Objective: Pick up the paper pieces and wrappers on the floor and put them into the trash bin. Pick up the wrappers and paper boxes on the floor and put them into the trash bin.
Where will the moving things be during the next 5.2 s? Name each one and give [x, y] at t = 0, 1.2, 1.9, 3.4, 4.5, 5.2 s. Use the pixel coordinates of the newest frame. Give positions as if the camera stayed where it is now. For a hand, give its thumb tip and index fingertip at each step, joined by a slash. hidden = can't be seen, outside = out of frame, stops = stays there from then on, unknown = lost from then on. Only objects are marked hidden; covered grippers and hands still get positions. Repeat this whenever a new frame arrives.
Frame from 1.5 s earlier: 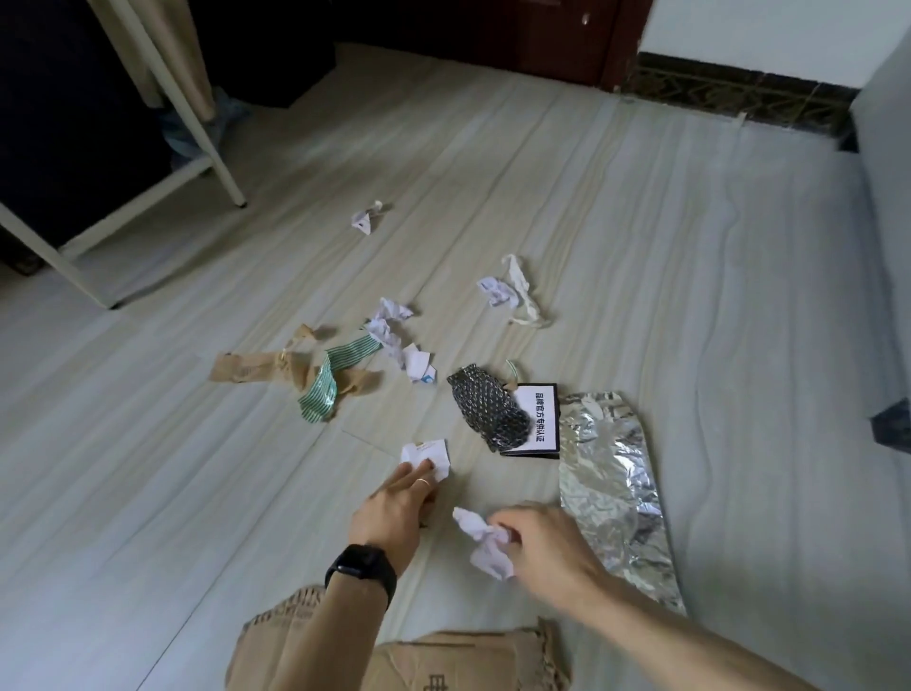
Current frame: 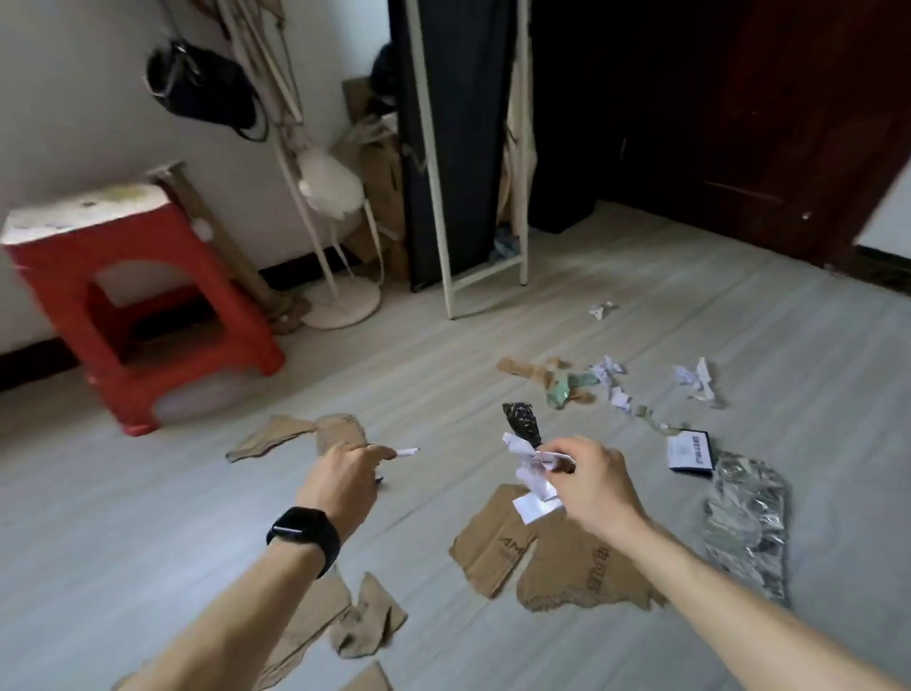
silver foil wrapper: [747, 520] [747, 520] [747, 520] [747, 520] [730, 533] [728, 497]
small white paper box with black edges: [689, 450] [689, 450] [689, 450] [689, 450] [689, 450] [665, 469]

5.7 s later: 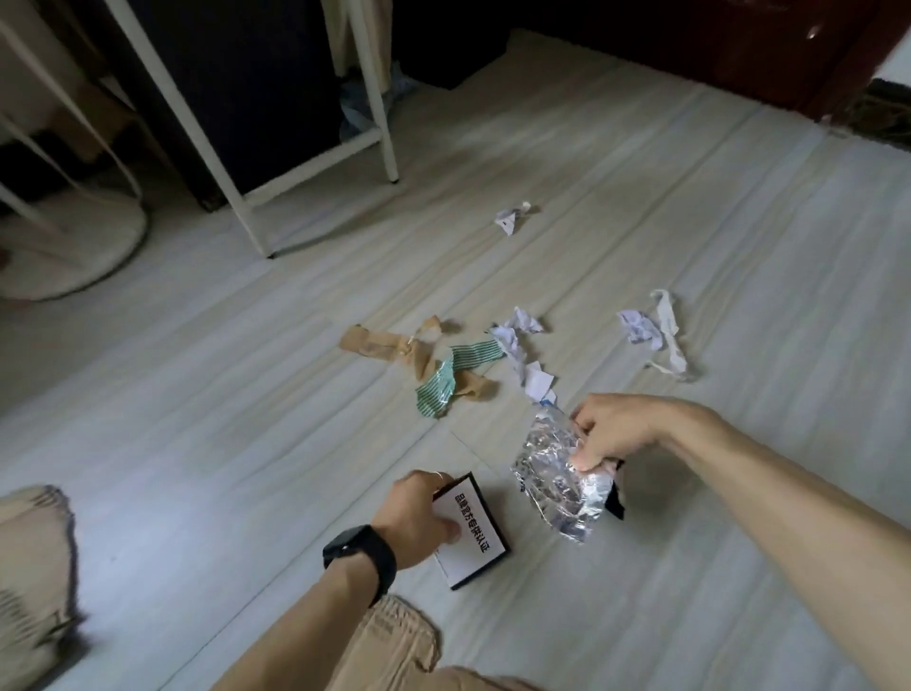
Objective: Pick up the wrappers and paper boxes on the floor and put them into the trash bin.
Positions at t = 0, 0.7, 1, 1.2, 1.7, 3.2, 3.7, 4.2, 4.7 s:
silver foil wrapper: [564, 473] [508, 458] [524, 587] [546, 678] hidden hidden hidden hidden hidden
small white paper box with black edges: [468, 531] [379, 523] [372, 550] [323, 614] hidden hidden hidden hidden hidden
small white paper scrap with blue mark: [538, 383] [516, 393] hidden hidden hidden hidden hidden hidden hidden
left hand: [451, 530]/[458, 505] [349, 516]/[345, 475] [344, 559]/[344, 522] [268, 643]/[275, 595] unknown
right hand: [578, 465]/[593, 455] [541, 450]/[521, 436] [557, 573]/[535, 539] [587, 663]/[580, 631] unknown

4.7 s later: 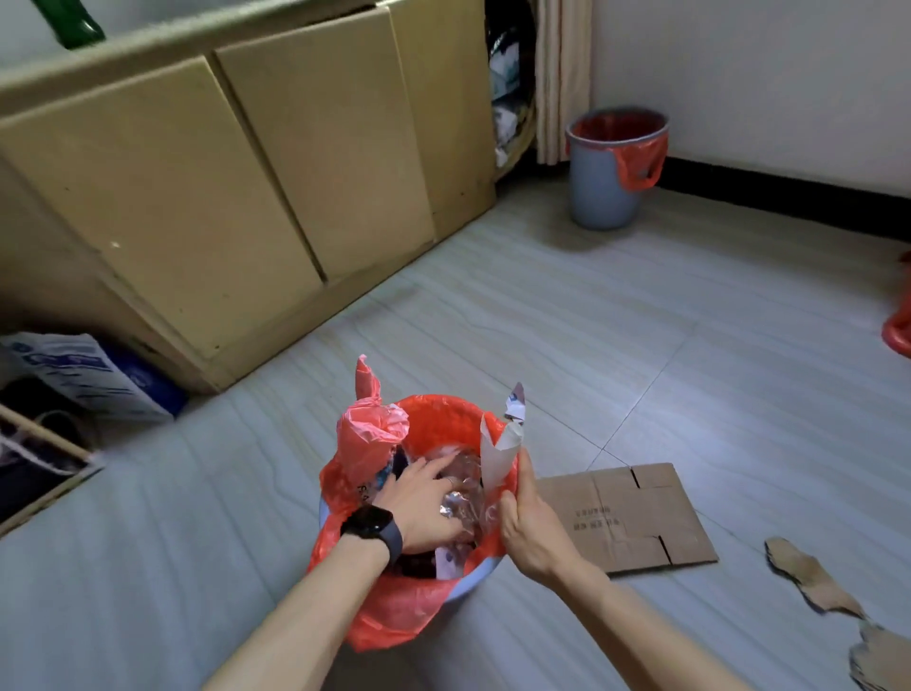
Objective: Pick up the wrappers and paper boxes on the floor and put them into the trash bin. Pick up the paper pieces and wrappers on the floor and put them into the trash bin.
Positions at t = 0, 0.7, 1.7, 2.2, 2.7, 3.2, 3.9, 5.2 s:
silver foil wrapper: [460, 506] [428, 500] stops
small white paper scrap with blue mark: [515, 403] [521, 391] [561, 468] hidden hidden hidden hidden hidden
left hand: [465, 519]/[469, 480] [581, 414]/[581, 397] [549, 488]/[563, 461] [440, 506]/[458, 480] outside unknown
right hand: [504, 492]/[515, 433] [644, 498]/[656, 465] [628, 590]/[631, 553] [672, 621]/[662, 558] unknown

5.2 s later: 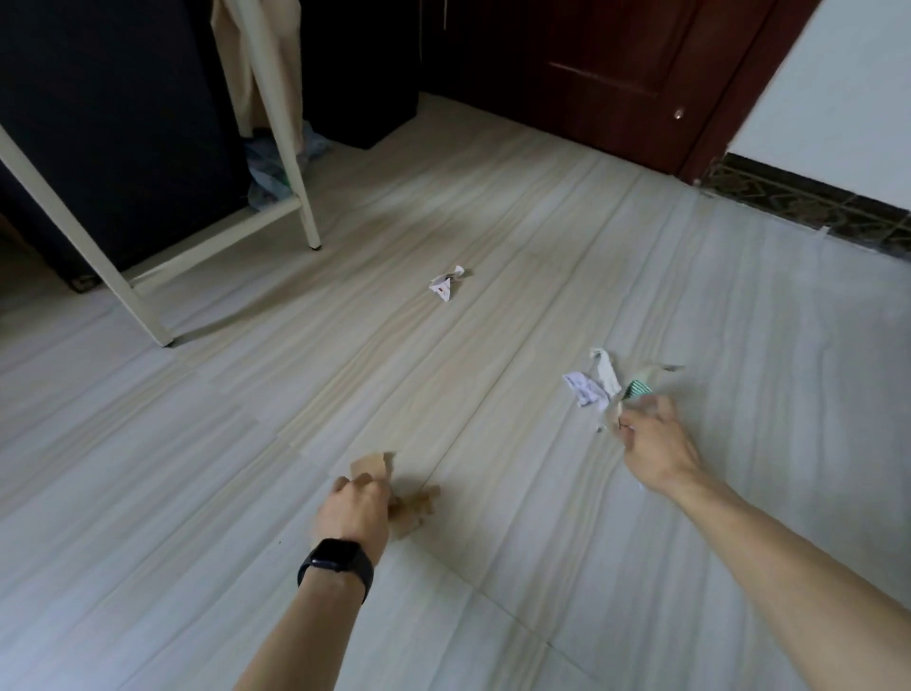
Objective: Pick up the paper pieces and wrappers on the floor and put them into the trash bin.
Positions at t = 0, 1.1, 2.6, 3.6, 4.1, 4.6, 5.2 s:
brown tape strip: [396, 496] outside hidden hidden hidden hidden hidden
green striped wrapper with paper scraps: [638, 390] outside hidden hidden hidden hidden hidden
twisted white tissue strip: [608, 379] outside hidden hidden hidden hidden hidden
left hand: [359, 503]/[378, 494] outside unknown
right hand: [627, 433]/[618, 434] outside unknown

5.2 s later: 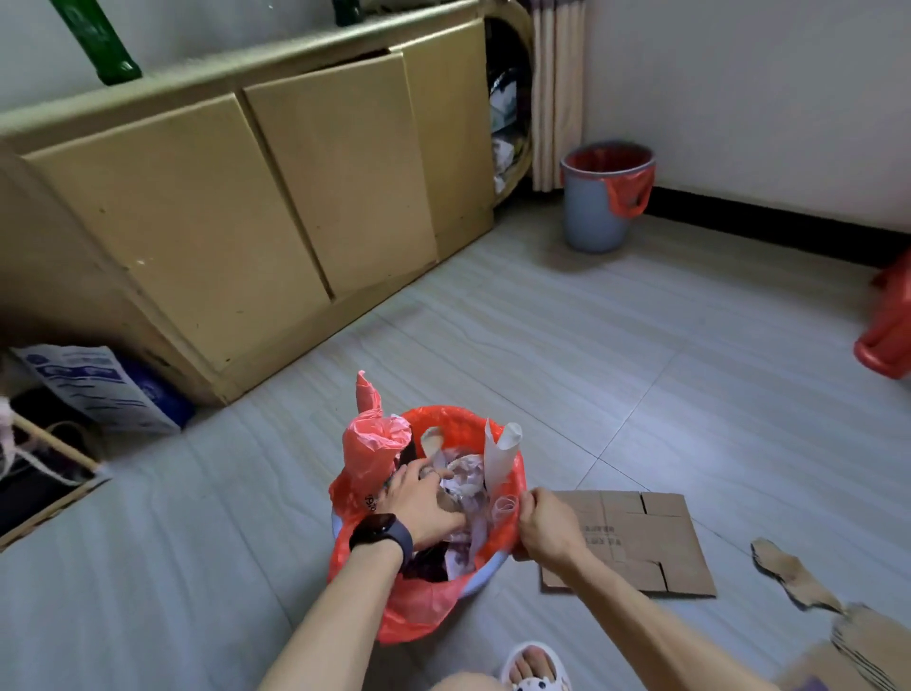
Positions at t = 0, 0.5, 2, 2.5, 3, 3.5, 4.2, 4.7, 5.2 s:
left hand: [463, 514]/[454, 473] [612, 483]/[609, 449] unknown
right hand: [519, 489]/[517, 522] [676, 515]/[676, 479] unknown

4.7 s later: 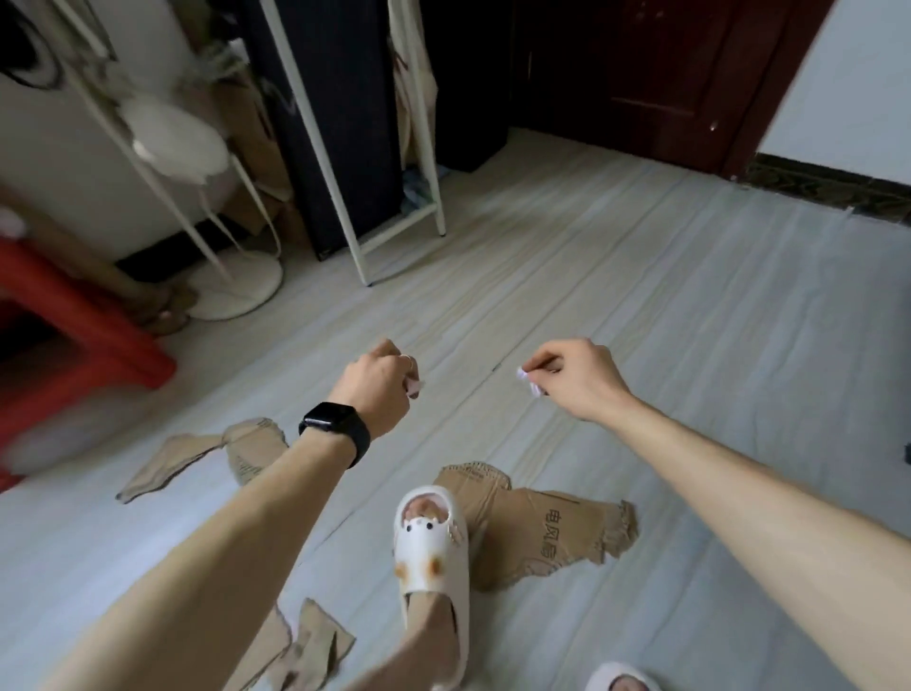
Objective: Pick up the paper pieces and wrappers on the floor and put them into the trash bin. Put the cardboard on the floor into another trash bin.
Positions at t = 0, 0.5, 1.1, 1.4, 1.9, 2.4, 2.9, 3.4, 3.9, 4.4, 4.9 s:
crumpled pale purple paper: [530, 380] outside hidden hidden hidden hidden hidden hidden hidden hidden hidden
small twisted white paper: [413, 386] outside hidden hidden hidden hidden hidden hidden hidden hidden hidden
torn cardboard piece with black print: hidden [209, 673] [209, 673] [209, 673] [209, 673] [209, 673] [209, 673] [214, 676] outside hidden hidden
left hand: [392, 381]/[411, 390] outside unknown
right hand: [530, 377]/[526, 381] outside unknown

